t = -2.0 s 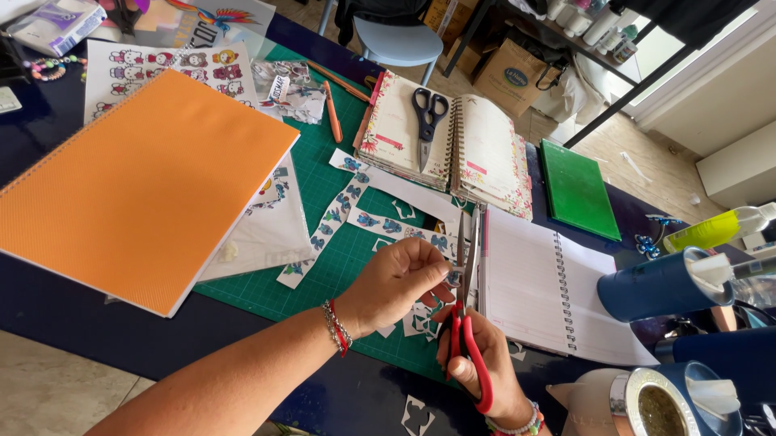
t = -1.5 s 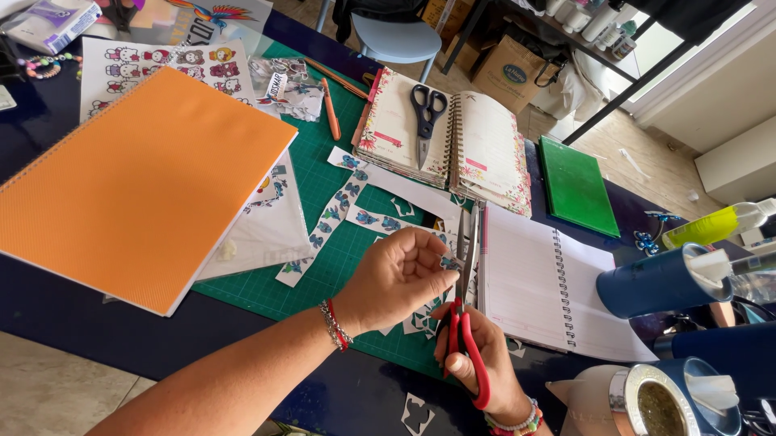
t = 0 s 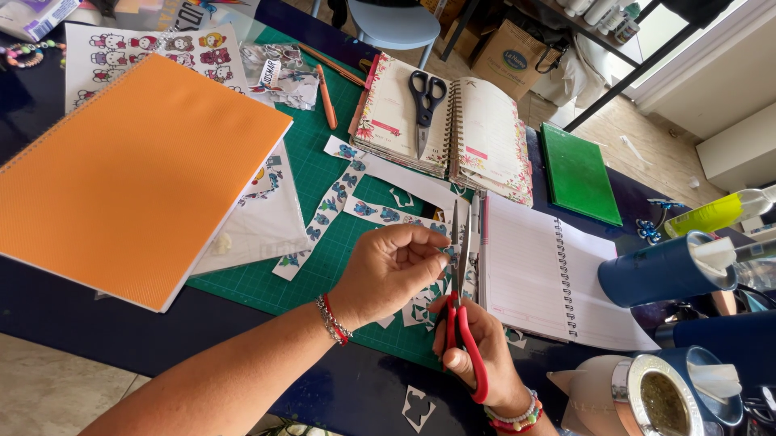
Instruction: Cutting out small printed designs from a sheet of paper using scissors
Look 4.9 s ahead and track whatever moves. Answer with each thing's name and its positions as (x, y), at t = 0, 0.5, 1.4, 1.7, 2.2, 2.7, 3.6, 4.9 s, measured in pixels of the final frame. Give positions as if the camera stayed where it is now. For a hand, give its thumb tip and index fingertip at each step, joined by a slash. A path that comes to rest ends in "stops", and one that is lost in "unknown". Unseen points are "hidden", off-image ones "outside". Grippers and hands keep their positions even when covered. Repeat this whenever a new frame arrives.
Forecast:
tiny blue character cutout: (450, 253) (454, 263) (456, 261) (456, 261) (453, 259) (452, 252) (458, 264) (462, 268)
left hand: (445, 262)/(449, 247) (449, 272)/(453, 261) (450, 267)/(453, 257) (451, 269)/(452, 259) (446, 262)/(452, 252) (450, 265)/(448, 249) (449, 269)/(455, 261) (454, 273)/(455, 266)

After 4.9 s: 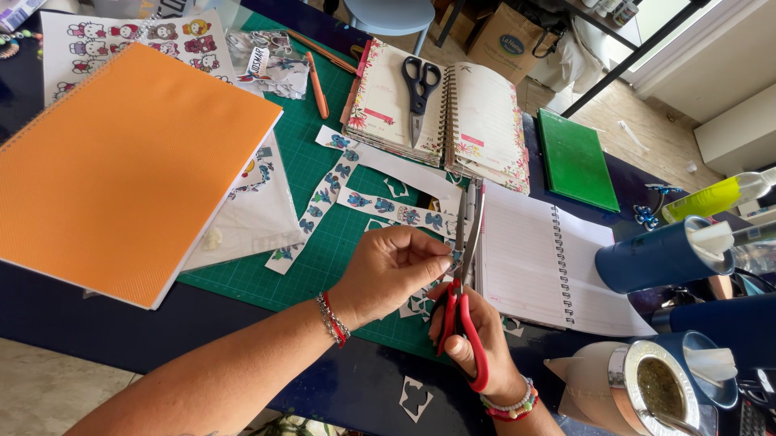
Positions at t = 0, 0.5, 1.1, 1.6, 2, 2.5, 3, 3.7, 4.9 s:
red-handled scissors: (458, 281) (456, 281) (462, 280) (472, 274) (511, 264) (575, 262) (537, 264) (469, 283) (455, 288)
tiny blue character cutout: (456, 257) (449, 257) (395, 185) hidden hidden hidden hidden hidden hidden
short paper strip with blue characters: hidden hidden (466, 284) (466, 284) (466, 284) (484, 304) (461, 226) (471, 239) (462, 263)
left hand: (448, 262)/(449, 255) (443, 254)/(443, 250) (390, 182)/(394, 173) (229, 150)/(257, 156) (247, 172)/(273, 167) (460, 314)/(457, 265) (436, 217)/(438, 186) (461, 233)/(453, 219) (444, 242)/(447, 201)
right hand: (452, 341)/(429, 296) (451, 344)/(427, 300) (455, 326)/(433, 292) (455, 319)/(443, 289) (487, 297)/(475, 272) (554, 277)/(533, 259) (521, 292)/(494, 268) (463, 340)/(431, 284) (440, 340)/(429, 309)

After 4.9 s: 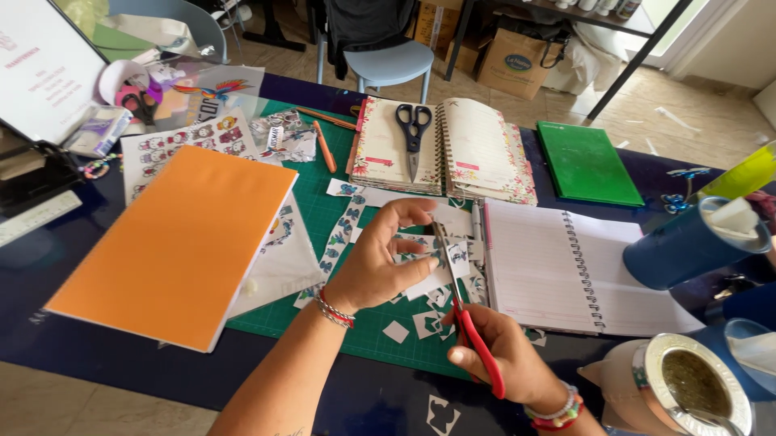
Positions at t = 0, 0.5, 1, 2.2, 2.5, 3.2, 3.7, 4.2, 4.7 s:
red-handled scissors: (458, 303) (451, 333) (453, 335) (473, 292) (463, 299) (467, 290) (467, 290) (471, 288) (472, 286)
short paper strip with blue characters: (430, 276) (407, 310) (407, 310) (407, 310) (407, 310) hidden hidden hidden hidden
small white paper square with blue character: (457, 257) (439, 296) (432, 296) (448, 231) (443, 234) (458, 256) (459, 260) stops
left hand: (432, 262)/(427, 226) (414, 317)/(432, 292) (411, 320)/(434, 288) (441, 246)/(436, 238) (441, 244)/(444, 228) (460, 263)/(449, 261) stops
right hand: (448, 352)/(440, 326) (459, 386)/(445, 362) (461, 389)/(447, 364) (465, 343)/(446, 300) (449, 345)/(438, 307) (452, 343)/(442, 296) (454, 341)/(443, 296) (460, 339)/(446, 301) (462, 335)/(447, 302)

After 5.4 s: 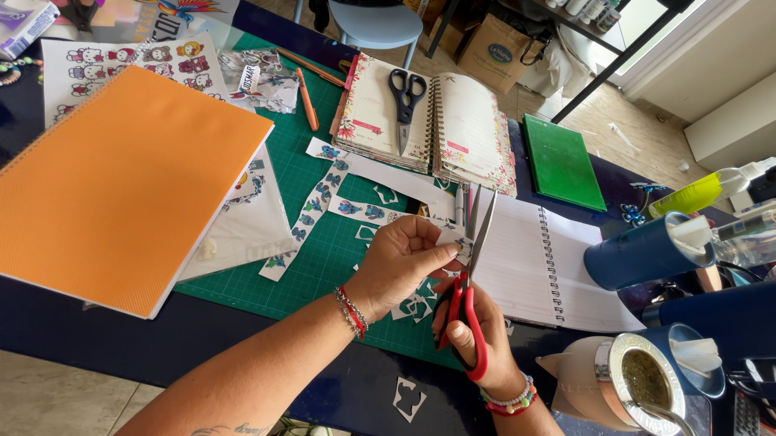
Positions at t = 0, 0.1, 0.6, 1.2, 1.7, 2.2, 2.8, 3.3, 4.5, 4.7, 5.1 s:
left hand: (454, 250)/(444, 242) (455, 248)/(447, 240) (461, 255)/(454, 232) (459, 264)/(453, 259) (454, 250)/(452, 238) (455, 254)/(452, 244) (460, 255)/(452, 249) (465, 261)/(452, 259) (458, 246)/(453, 239) (459, 250)/(456, 236) (461, 260)/(457, 244)

